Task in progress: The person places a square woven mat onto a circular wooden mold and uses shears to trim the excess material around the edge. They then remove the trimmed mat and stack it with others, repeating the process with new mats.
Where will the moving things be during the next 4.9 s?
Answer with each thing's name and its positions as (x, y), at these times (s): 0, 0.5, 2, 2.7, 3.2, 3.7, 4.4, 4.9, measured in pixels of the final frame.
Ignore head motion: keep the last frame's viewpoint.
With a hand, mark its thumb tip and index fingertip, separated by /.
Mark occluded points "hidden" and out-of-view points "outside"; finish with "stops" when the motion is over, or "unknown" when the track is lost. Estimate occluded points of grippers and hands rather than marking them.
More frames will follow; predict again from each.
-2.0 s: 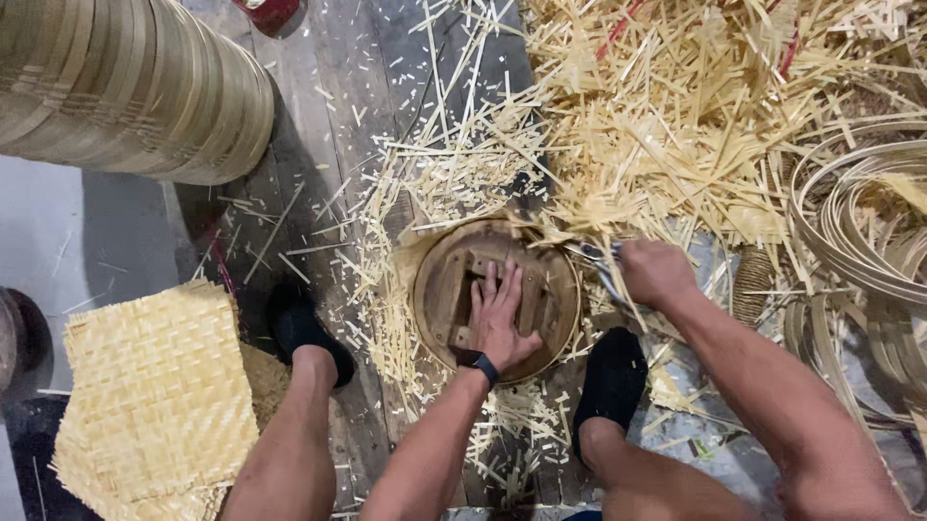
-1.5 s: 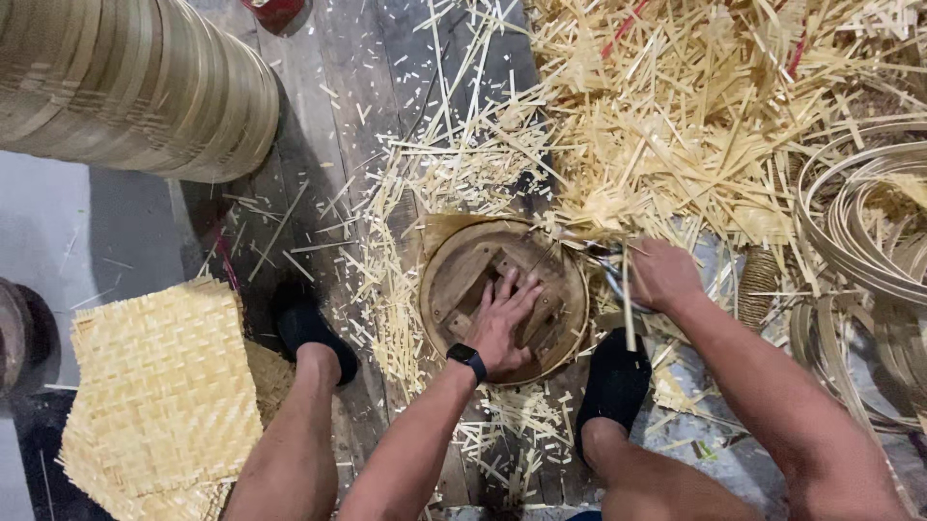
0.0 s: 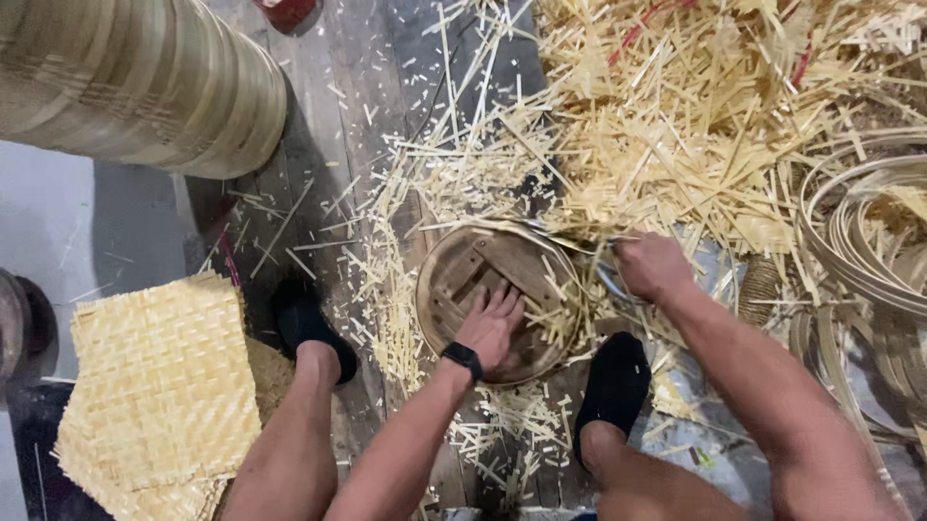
large metal shears: (597, 255) (593, 256) (685, 226) stops
round wooden mold: (500, 301) (497, 304) (519, 327) (505, 300) (504, 296) (500, 293) (505, 283) (488, 271)
round woven bamboo tray: (500, 301) (497, 304) (520, 324) (505, 297) (506, 294) (501, 288) (509, 279) (464, 254)
left hand: (509, 340)/(521, 295) (493, 342)/(522, 311) (519, 231)/(510, 230) (502, 207)/(497, 223) (446, 242)/(439, 248) (430, 306)/(433, 317) (485, 348)/(478, 356) (449, 327)/(428, 298)
right hand: (621, 260)/(627, 256) (612, 268)/(624, 257) (641, 272)/(662, 262) (573, 270)/(583, 268) (572, 282)/(585, 277) (562, 276)/(581, 280) (579, 278)/(591, 287) (506, 259)/(497, 250)

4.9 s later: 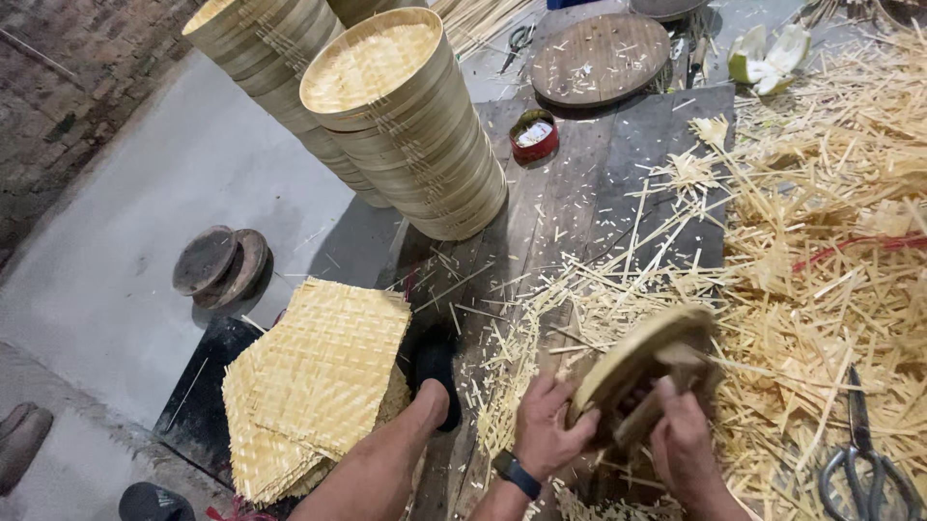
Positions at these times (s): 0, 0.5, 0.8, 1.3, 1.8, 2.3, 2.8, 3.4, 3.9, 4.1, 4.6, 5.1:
round wooden mold: (652, 385) (734, 518) (664, 466) (612, 400) stops
round woven bamboo tray: (637, 362) (595, 357) (590, 377) (611, 405) (616, 193) (363, 75) (362, 83) hidden hidden hidden hidden hidden
square woven bamboo mat: (327, 369) (327, 369) (327, 369) (327, 369) (327, 369) (327, 369) (327, 369) (325, 334) (611, 406) (621, 412) (607, 404) (651, 422)
left hand: (594, 414)/(580, 383) (511, 345)/(520, 334) (509, 319)/(510, 331) (659, 469)/(651, 445) (560, 273)/(567, 271) (383, 99)/(398, 82) (396, 153)/(389, 104) (348, 356)/(347, 358) (553, 492)/(578, 471) (546, 433)/(537, 406) (527, 401)/(516, 396) (610, 476)/(616, 471)
right hand: (670, 383)/(652, 377) (769, 485)/(730, 470) (718, 510)/(687, 502) outside outside (646, 495)/(658, 516) (661, 493)/(663, 500) (683, 515)/(687, 513) (712, 461)/(715, 476) (701, 455)/(712, 462) (608, 455)/(622, 425) (605, 449)/(615, 410)

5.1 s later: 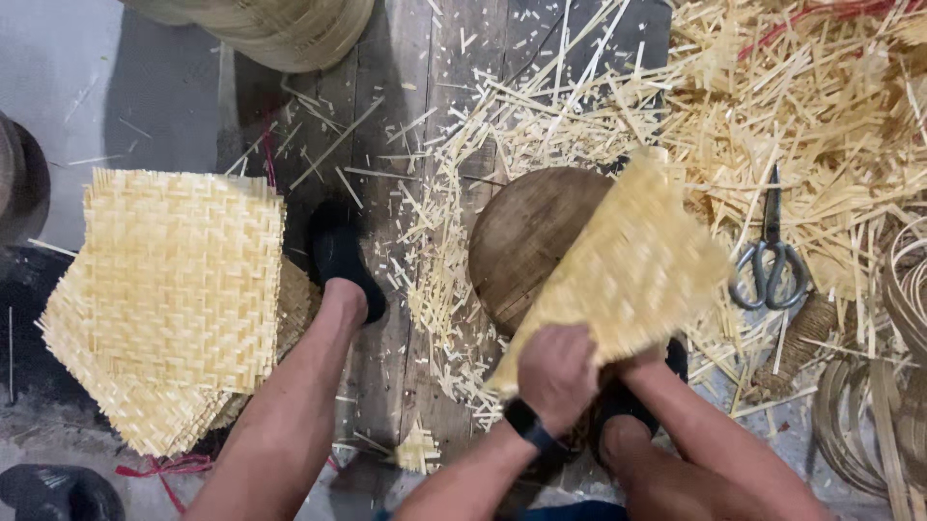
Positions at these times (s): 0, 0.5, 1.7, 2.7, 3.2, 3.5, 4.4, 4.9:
square woven bamboo mat: (623, 275) (563, 249) (572, 256) stops
thin bamboo hoop: hidden hidden (769, 234) (627, 278) (588, 240) (567, 267) stops
left hand: (579, 339)/(586, 335) (469, 258)/(456, 254) (555, 181)/(596, 206) (455, 240)/(459, 289) (445, 240)/(450, 240) (470, 259)/(465, 237) (479, 262)/(472, 252) (481, 263)/(475, 258)
right hand: (567, 304)/(574, 259) (568, 303)/(574, 257) outside (849, 229)/(807, 274) (727, 262)/(736, 229) (665, 277)/(677, 263) (670, 272)/(680, 266) (669, 268)/(676, 262)

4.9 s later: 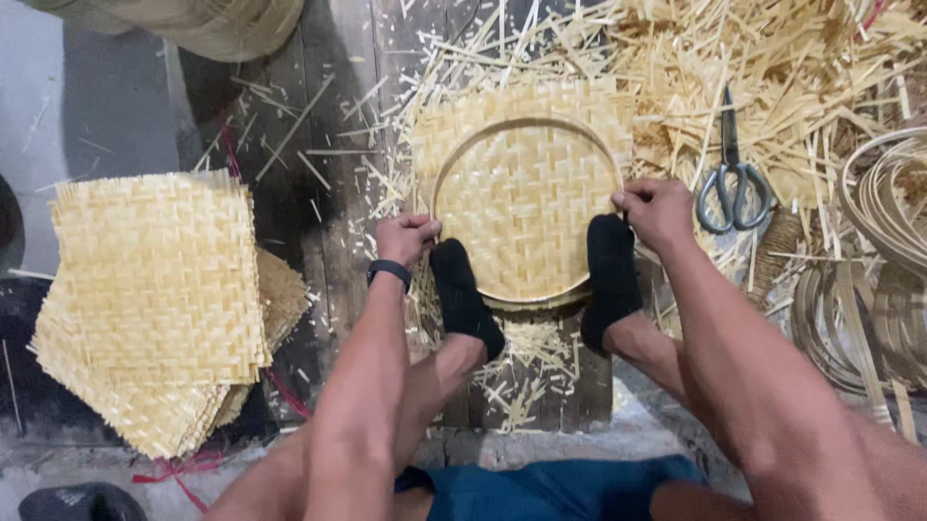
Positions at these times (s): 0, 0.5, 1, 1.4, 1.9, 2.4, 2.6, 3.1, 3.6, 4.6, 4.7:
large metal shears: (731, 169) (731, 169) (731, 169) (731, 169) (731, 169) (731, 169) (731, 169) (731, 169) (731, 169) (668, 236) (667, 217)
round wooden mold: hidden hidden hidden hidden hidden hidden hidden (515, 222) (531, 236) (531, 215) (531, 214)
square woven bamboo mat: (524, 195) (536, 191) (527, 219) (523, 221) (519, 227) (513, 177) (513, 177) (514, 189) (530, 236) (531, 212) (531, 211)
thin bamboo hoop: (527, 211) (536, 209) (527, 220) (523, 222) (519, 226) (514, 178) (514, 178) (514, 196) (530, 236) (531, 215) (531, 214)
left hand: (439, 223)/(433, 220) (514, 117)/(517, 108) (522, 127)/(511, 146) (510, 120)/(494, 144) (458, 143)/(449, 170) (393, 163)/(402, 175) (409, 172)/(409, 185) (358, 214)/(401, 197) (473, 207)/(432, 198) (570, 251)/(562, 194) (567, 251)/(564, 192)
right hand: (616, 198)/(623, 191) (495, 303)/(483, 260) (542, 129)/(545, 133) (580, 137)/(580, 160) (579, 141)/(578, 172) (755, 105)/(761, 133) (674, 163)/(675, 182) (656, 177)/(624, 192) (662, 206)/(665, 200) (643, 254)/(659, 244) (635, 238)/(654, 232)

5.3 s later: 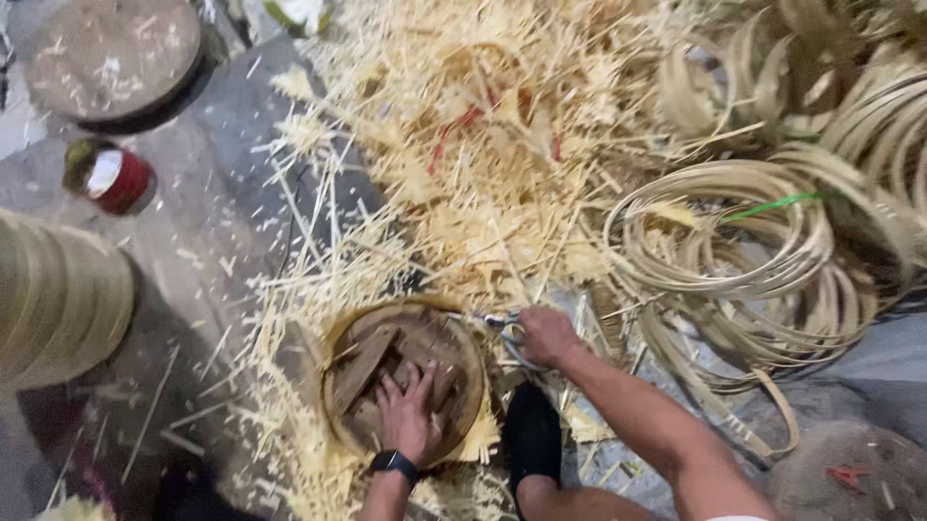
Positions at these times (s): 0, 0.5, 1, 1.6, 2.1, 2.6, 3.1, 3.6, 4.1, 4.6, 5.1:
large metal shears: (507, 330) (471, 338) (453, 333) (466, 333) (453, 347) (447, 341) (451, 338) (450, 342) (449, 333) (453, 332) (469, 365)
round wooden mold: (404, 382) (413, 400) (409, 401) (410, 404) (396, 412) (404, 410) stops
square woven bamboo mat: (404, 382) (413, 400) (410, 401) (410, 404) (397, 411) (405, 410) stops
thin bamboo hoop: (404, 382) (413, 400) (409, 401) (410, 404) (397, 412) (404, 410) stops
left hand: (435, 418)/(432, 361) (429, 452)/(444, 390) (461, 422)/(415, 380) (432, 447)/(428, 391) (453, 395)/(382, 372) (460, 430)/(418, 368) (449, 452)/(442, 384) (459, 402)/(400, 384) (469, 439)/(424, 393) (460, 467)/(435, 402) (464, 457)/(432, 403)
right hand: (511, 341)/(525, 326) (491, 345)/(509, 319) (488, 340)/(503, 323) (495, 337)/(514, 324) (486, 351)/(502, 330) (479, 342)/(494, 324) (486, 341)/(498, 326) (490, 341)/(500, 331) (489, 336)/(496, 322) (483, 342)/(493, 315) (505, 381)/(525, 363)

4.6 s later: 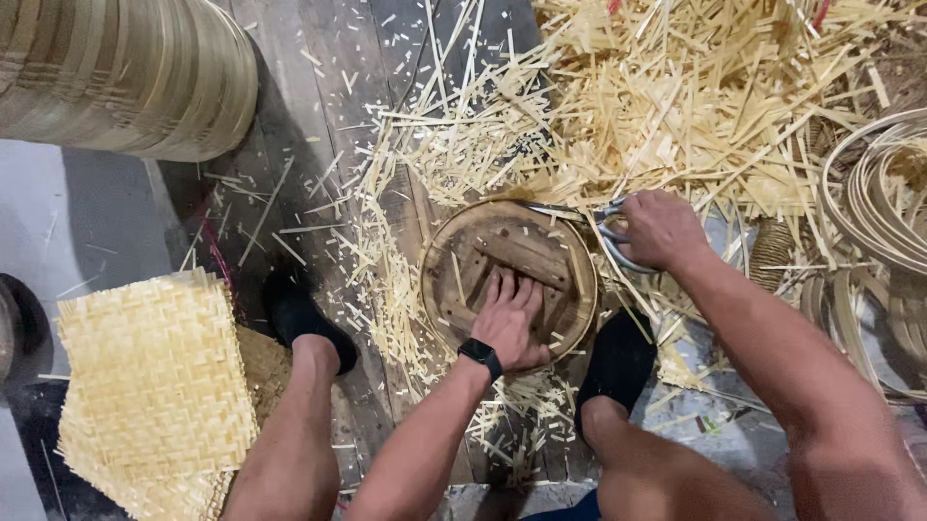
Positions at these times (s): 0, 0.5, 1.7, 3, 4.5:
large metal shears: (600, 223) (604, 266) (600, 231) (603, 222) (712, 210)
round wooden mold: (508, 285) (501, 285) (501, 292) (498, 297) (505, 309)
square woven bamboo mat: (508, 285) (501, 285) (501, 292) (498, 297) (505, 309)
thin bamboo hoop: (508, 285) (501, 285) (501, 292) (498, 297) (505, 309)
left hand: (543, 352)/(535, 284) (550, 345)/(531, 283) (510, 347)/(529, 306) (502, 358)/(520, 322) (424, 282)/(420, 282)
right hand: (610, 237)/(631, 209) (618, 286)/(648, 274) (604, 240)/(629, 219) (616, 231)/(642, 234) (622, 279)/(623, 282)

